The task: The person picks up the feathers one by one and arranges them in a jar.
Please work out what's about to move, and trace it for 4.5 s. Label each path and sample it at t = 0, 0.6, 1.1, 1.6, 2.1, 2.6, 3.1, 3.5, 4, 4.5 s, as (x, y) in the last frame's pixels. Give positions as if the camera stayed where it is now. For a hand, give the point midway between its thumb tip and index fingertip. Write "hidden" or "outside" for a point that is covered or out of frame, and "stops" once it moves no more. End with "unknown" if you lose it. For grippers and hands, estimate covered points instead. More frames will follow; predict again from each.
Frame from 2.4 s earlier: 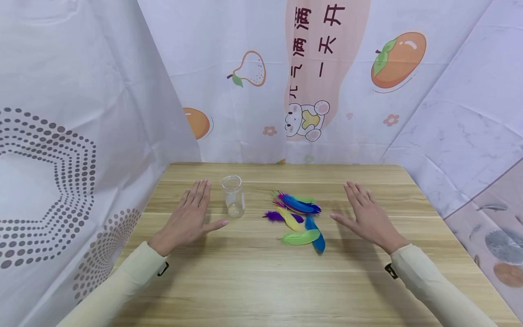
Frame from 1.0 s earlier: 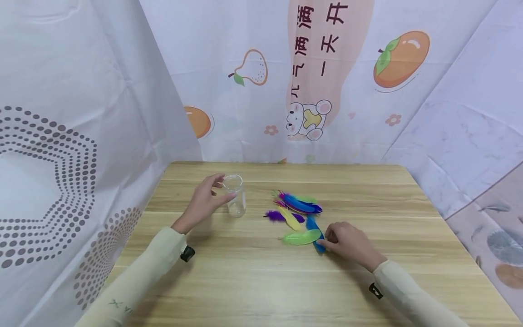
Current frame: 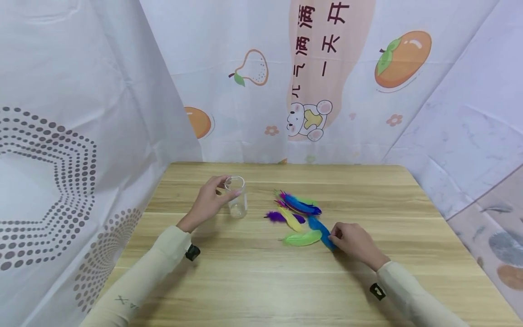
blue feather: (322, 233) (327, 228) (328, 218) (324, 210) (315, 204) (310, 198) (300, 193) (292, 188) (285, 184) (276, 179)
left hand: (233, 185) (233, 186) (235, 188) (238, 190) (241, 194) stops
right hand: (331, 241) (343, 229) (344, 218) (341, 208) (331, 201) (327, 195) (318, 190) (310, 185) (302, 180) (294, 174)

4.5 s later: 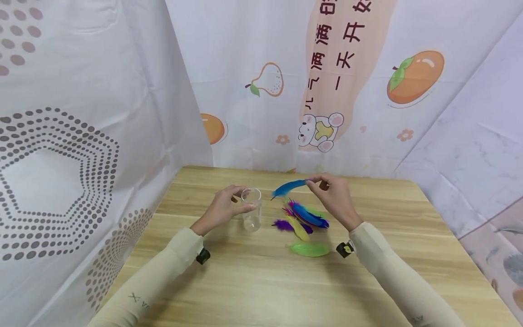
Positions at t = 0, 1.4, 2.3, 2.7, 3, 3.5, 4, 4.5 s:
blue feather: (288, 187) (269, 178) (256, 188) (253, 193) (251, 197) (252, 204) (252, 211) (252, 211)
right hand: (305, 183) (287, 172) (270, 180) (263, 184) (257, 189) (254, 191) (260, 192) (284, 199)

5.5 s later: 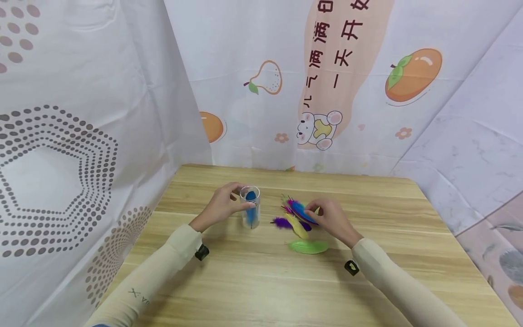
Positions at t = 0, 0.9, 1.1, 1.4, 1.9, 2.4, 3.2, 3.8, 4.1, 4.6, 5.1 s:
light green feather: (309, 246) (309, 246) (309, 246) (308, 248) (309, 247) (310, 240) (312, 226) (311, 218) (311, 214) (306, 210) (302, 203)
right hand: (304, 215) (318, 238) (319, 243) (321, 249) (323, 252) (327, 241) (329, 223) (327, 215) (326, 211) (322, 206) (318, 198)

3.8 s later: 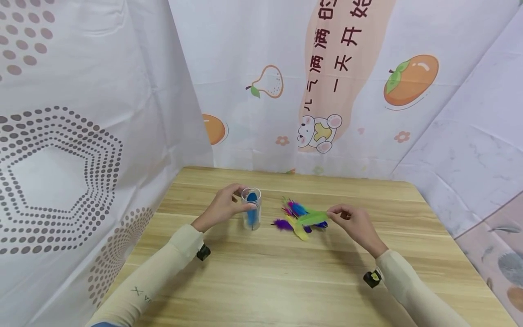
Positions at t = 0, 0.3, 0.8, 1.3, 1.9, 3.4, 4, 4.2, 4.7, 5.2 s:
light green feather: (312, 218) (312, 215) (307, 211) (304, 203) (299, 198) (287, 188) (284, 183) (281, 181) (275, 182) (268, 184)
right hand: (327, 216) (327, 212) (322, 207) (318, 199) (313, 195) (301, 183) (299, 178) (296, 177) (288, 177) (282, 179)

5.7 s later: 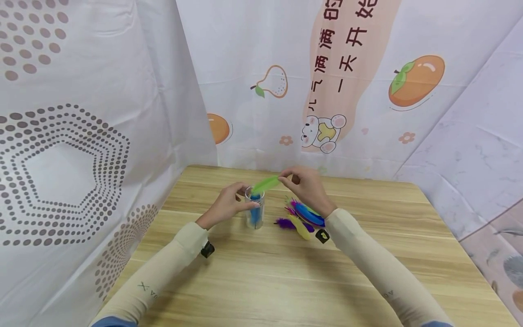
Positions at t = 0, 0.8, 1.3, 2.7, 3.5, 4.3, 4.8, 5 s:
light green feather: (265, 185) (256, 193) (253, 196) (257, 209) stops
right hand: (278, 179) (262, 185) (253, 190) (271, 193) (304, 206) (316, 221) (317, 226) (317, 227)

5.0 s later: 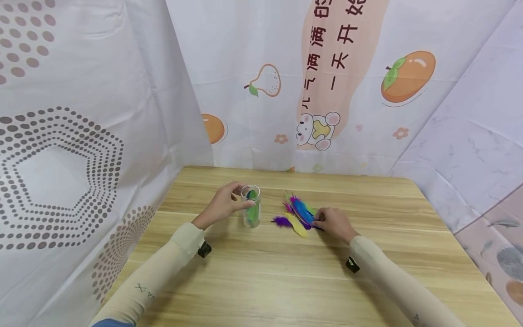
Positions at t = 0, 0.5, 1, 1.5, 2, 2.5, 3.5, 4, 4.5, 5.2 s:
blue feather: (303, 211) (304, 211) (305, 210) (306, 209) (305, 202) (306, 198) (306, 196) (306, 193) (303, 192) (300, 190)
right hand: (314, 225) (316, 223) (318, 216) (318, 209) (318, 201) (319, 197) (320, 195) (319, 192) (317, 190) (314, 188)

